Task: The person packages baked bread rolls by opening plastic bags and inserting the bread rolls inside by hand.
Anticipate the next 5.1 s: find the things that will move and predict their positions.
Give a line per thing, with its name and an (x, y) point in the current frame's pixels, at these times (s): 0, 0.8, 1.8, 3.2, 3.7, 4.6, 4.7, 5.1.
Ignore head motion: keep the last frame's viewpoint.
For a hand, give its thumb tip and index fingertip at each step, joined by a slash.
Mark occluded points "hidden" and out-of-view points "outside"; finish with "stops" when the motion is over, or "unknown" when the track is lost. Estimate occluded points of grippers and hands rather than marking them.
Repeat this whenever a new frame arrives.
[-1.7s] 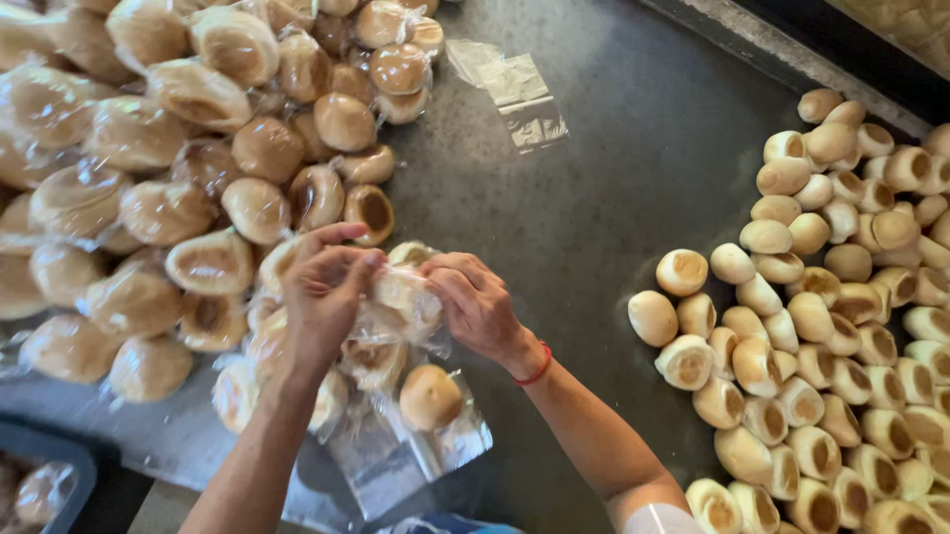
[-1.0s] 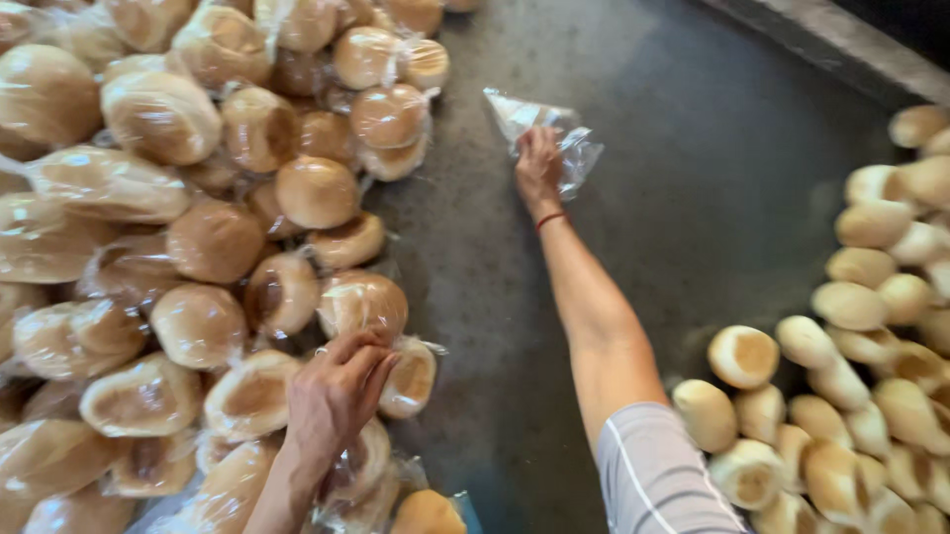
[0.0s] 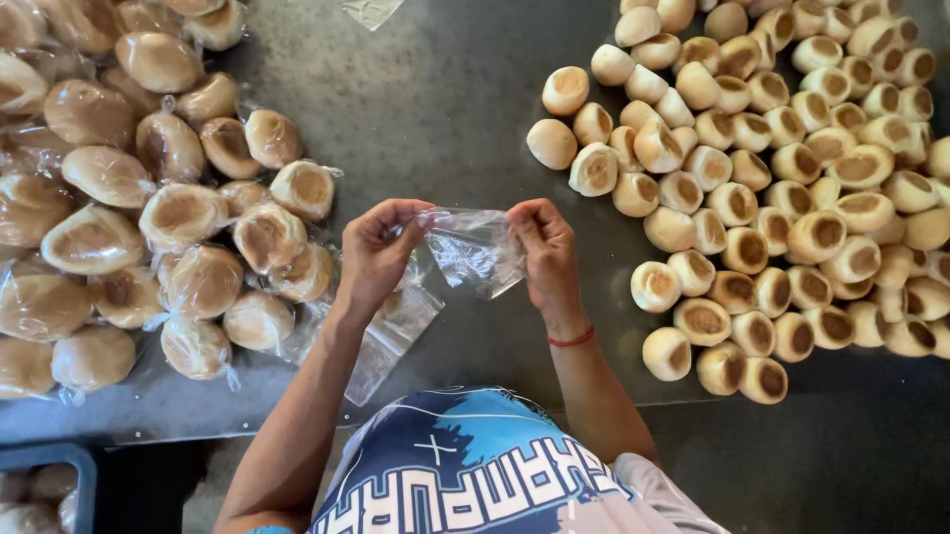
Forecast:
golden bread roll: (690, 271) (690, 271) (690, 271) (498, 247) (505, 250) (513, 269) (519, 271) (447, 257)
clear plastic bag: (472, 246) (545, 303) (560, 277) (491, 279) (500, 294) (545, 261) (549, 262) (458, 260)
left hand: (430, 222)/(435, 213) (485, 252)/(489, 244) (500, 267)/(494, 238) (473, 272)/(468, 225) (465, 275)/(474, 234) (494, 268)/(518, 230) (492, 279)/(526, 246) (462, 297)/(496, 260)
right hand: (525, 210)/(519, 217) (519, 281)/(515, 282) (543, 297)/(552, 274) (535, 268)/(518, 253) (524, 269)/(517, 240) (497, 307)/(525, 253) (497, 304)/(521, 249) (449, 276)/(450, 272)

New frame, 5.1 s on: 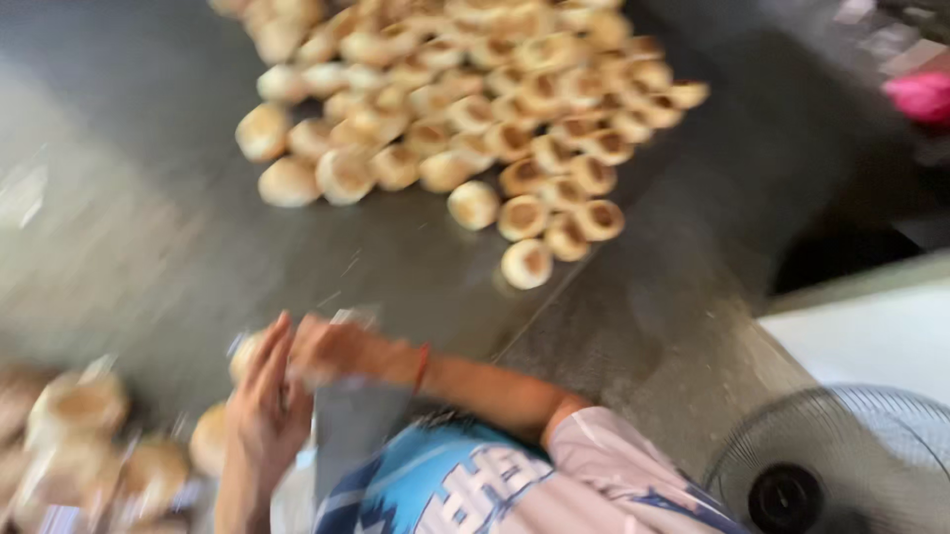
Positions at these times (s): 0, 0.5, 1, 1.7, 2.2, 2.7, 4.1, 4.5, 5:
golden bread roll: (255, 360) (224, 342) (169, 380) (87, 435) outside outside outside outside hidden
clear plastic bag: (255, 360) (253, 330) (260, 397) (103, 428) outside outside outside outside hidden
clear plastic bag: (21, 196) (21, 196) (21, 196) (21, 196) (21, 196) (21, 196) (342, 375) (350, 389) (340, 400)
left hand: (282, 389)/(280, 338) (218, 368)/(216, 365) (202, 405)/(211, 395) (12, 456)/(32, 453) outside outside (259, 396)/(251, 394) (292, 413)/(300, 399) (322, 395)/(328, 379)
right hand: (283, 369)/(283, 365) (276, 324)/(282, 322) (218, 411)/(205, 416) (31, 441)/outside outside (72, 225)/(77, 224) (289, 351)/(286, 353) (382, 316)/(380, 316) (337, 371)/(325, 325)

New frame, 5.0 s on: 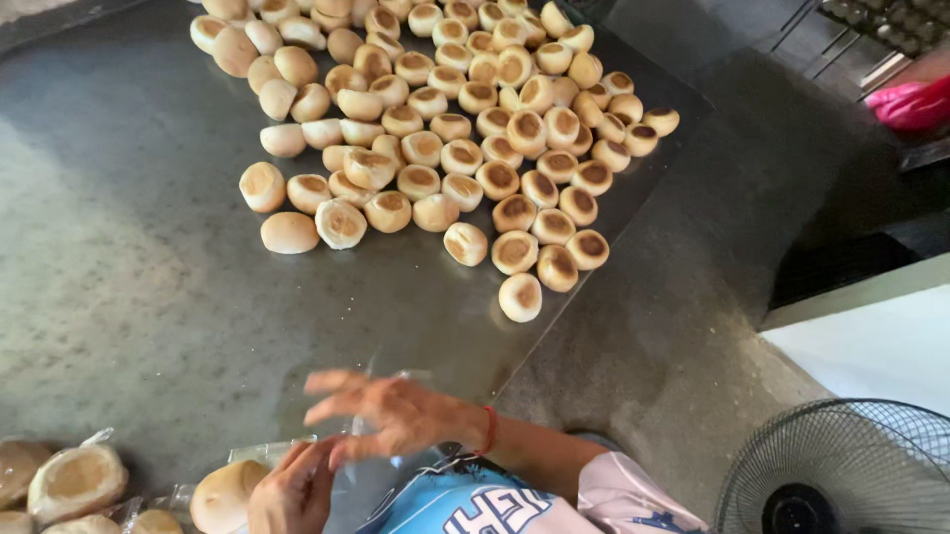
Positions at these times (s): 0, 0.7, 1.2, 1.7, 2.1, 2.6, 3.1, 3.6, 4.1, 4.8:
golden bread roll: (520, 297) (520, 297) (526, 266) (427, 338) (338, 389) (334, 401) (320, 392) (335, 390) (326, 396) (260, 460)
clear plastic bag: (344, 460) (343, 476) (282, 437) (282, 457) (330, 456) (306, 423) (263, 392) (285, 395) (324, 379) (282, 445)
left hand: (326, 460)/(330, 443) (304, 460)/(318, 453) (254, 450)/(212, 432) (297, 463)/(278, 447) (314, 435)/(299, 387) (308, 433)/(289, 401) (303, 426)/(272, 396) (315, 437)/(292, 377) (321, 423)/(309, 373) (282, 452)/(275, 430)
right hand: (339, 440)/(322, 396) (333, 464)/(332, 445) (501, 277)/(527, 243) (415, 345)/(432, 308) (354, 373)/(345, 364) (339, 412)/(338, 366) (335, 414)/(318, 384) (345, 387)/(324, 384) (328, 425)/(316, 365) (346, 433)/(346, 421)

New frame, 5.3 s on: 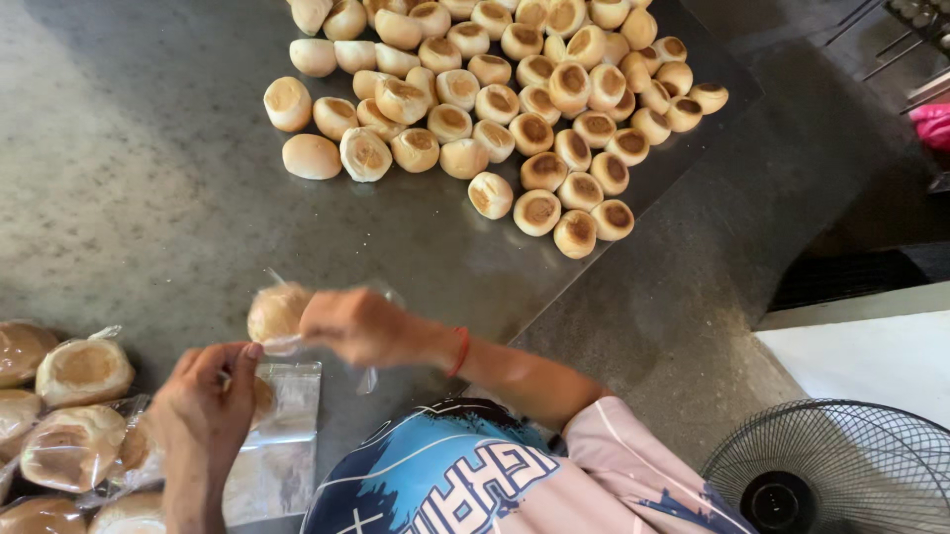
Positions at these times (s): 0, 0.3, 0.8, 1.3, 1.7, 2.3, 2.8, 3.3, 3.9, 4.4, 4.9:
golden bread roll: (279, 316) (340, 396) (282, 383) (298, 364) (198, 369) outside stops
clear plastic bag: (279, 320) (334, 394) (282, 383) (298, 364) (198, 369) outside stops
clear plastic bag: hidden hidden hidden hidden (239, 420) (219, 348) (243, 342) (200, 422) (335, 264) (351, 319) (332, 288)
clear plastic bag: hidden hidden hidden hidden hidden (296, 371) (316, 382) (294, 422) (387, 304) (403, 316) (410, 339)
left hand: (251, 354)/(243, 357) (296, 381)/(314, 390) (233, 368)/(239, 366) (210, 376)/(230, 372) (19, 461)/(15, 454) (189, 338)/(156, 310) (229, 323)/(230, 311) outside (178, 381)/(175, 342) (315, 290)/(329, 289) (322, 302)/(327, 300)
right hand: (310, 341)/(307, 335) (308, 369)/(301, 362) (274, 378)/(255, 357) (232, 376)/(231, 374) (195, 383)/(202, 377) (221, 325)/(230, 330) (242, 350)/(250, 350) (210, 397)/(220, 404) (367, 228)/(364, 238) (377, 256)/(374, 268) (363, 296)/(366, 277)

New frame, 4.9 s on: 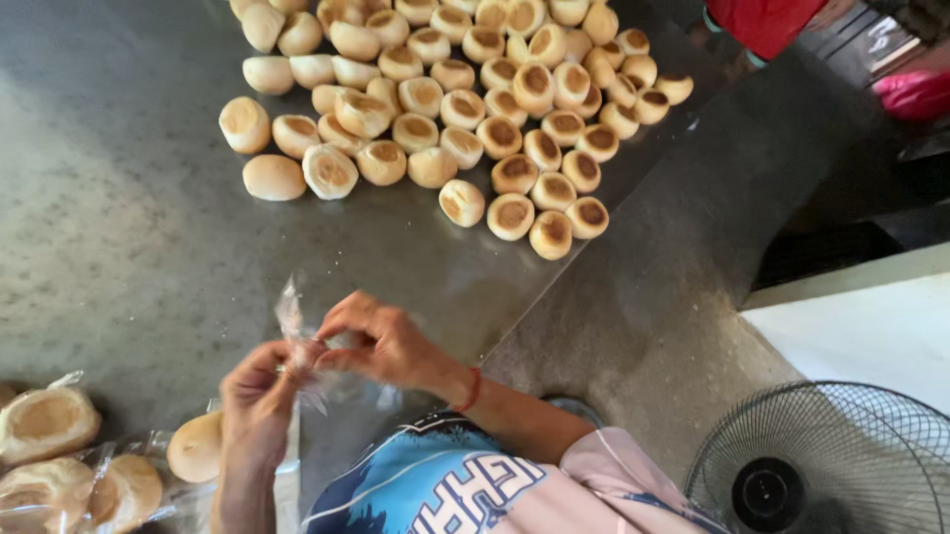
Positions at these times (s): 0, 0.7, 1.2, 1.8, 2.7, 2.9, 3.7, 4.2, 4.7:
golden bread roll: (462, 203) (456, 206) (298, 352) (309, 375) (325, 417) (238, 366) (347, 450) (322, 436) (267, 443)
clear plastic bag: (301, 341) (225, 417) (266, 389) (306, 360) (334, 394) (264, 351) (351, 434) (329, 419) (268, 424)
clear plastic bag: (386, 392) (355, 398) (338, 402) (328, 464) (372, 423) (339, 426) (350, 410) (331, 461) outside
left hand: (292, 353)/(298, 351) (226, 434)/(234, 412) (261, 419)/(228, 378) (259, 431)/(230, 391) (256, 447)/(242, 436) (217, 445)/(217, 438) (293, 471)/(313, 460) (244, 500)/(224, 482) outside/(167, 526)
right hand: (332, 351)/(335, 330) (443, 224)/(483, 188) (309, 347)/(292, 344) (291, 418)/(292, 360) (311, 400)/(314, 398) (296, 387)/(300, 385) (277, 470)/(267, 468) (261, 442)/(256, 448) outside

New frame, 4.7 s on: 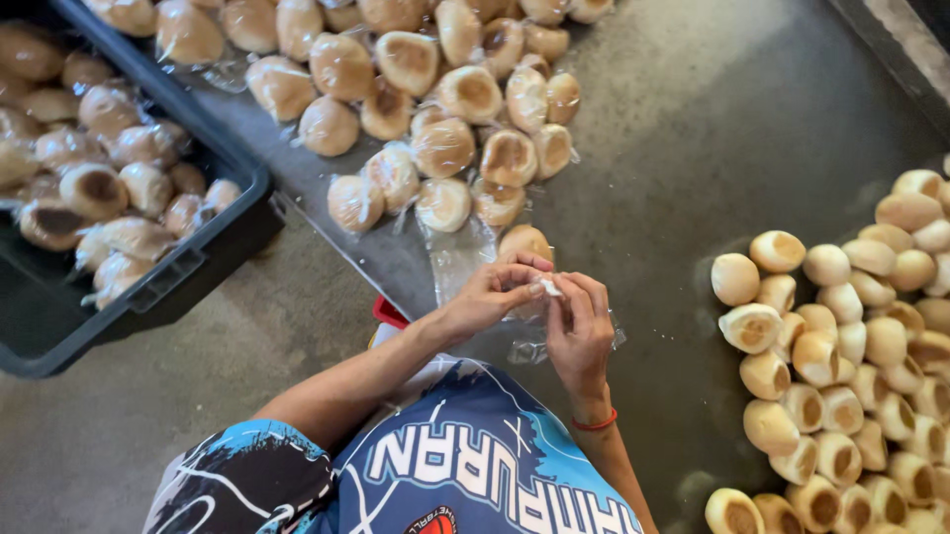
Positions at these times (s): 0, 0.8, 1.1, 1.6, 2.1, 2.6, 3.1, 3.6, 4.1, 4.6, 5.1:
golden bread roll: (527, 301) (486, 67) stops
golden bread roll: outside outside outside outside outside (671, 426) (714, 353) (738, 352) (656, 332) (654, 371) (616, 348)
golden bread roll: (733, 513) (733, 513) (733, 513) (733, 513) (733, 513) (737, 398) (797, 421) (814, 449) stops
golden bread roll: outside outside outside outside outside (753, 510) outside stops
golden bread roll: outside outside outside outside outside (797, 492) outside stops
clear plastic bag: (534, 297) (486, 67) stops
clear plastic bag: (531, 347) (601, 267) (588, 295) (638, 360) (582, 275) (580, 308) (566, 311) (540, 307) (551, 310) (586, 320) (614, 330)
left hand: (540, 287)/(554, 284) (602, 261)/(613, 195) (615, 257)/(606, 262) (628, 359)/(645, 342) (537, 273)/(560, 263) (567, 318)/(582, 289) (558, 315)/(565, 302) (515, 325)/(523, 291) (537, 322)/(560, 283) (569, 333)/(608, 308) (578, 342)/(630, 313)
right hand: (549, 295)/(554, 282) (666, 216)/(659, 198) (666, 264)/(671, 238) (653, 367)/(654, 370) outside (713, 470)/(749, 514) (660, 375)/(716, 386) (680, 340)/(733, 326) (658, 342)/(683, 324) (620, 378)/(682, 365) (585, 366)/(633, 327)

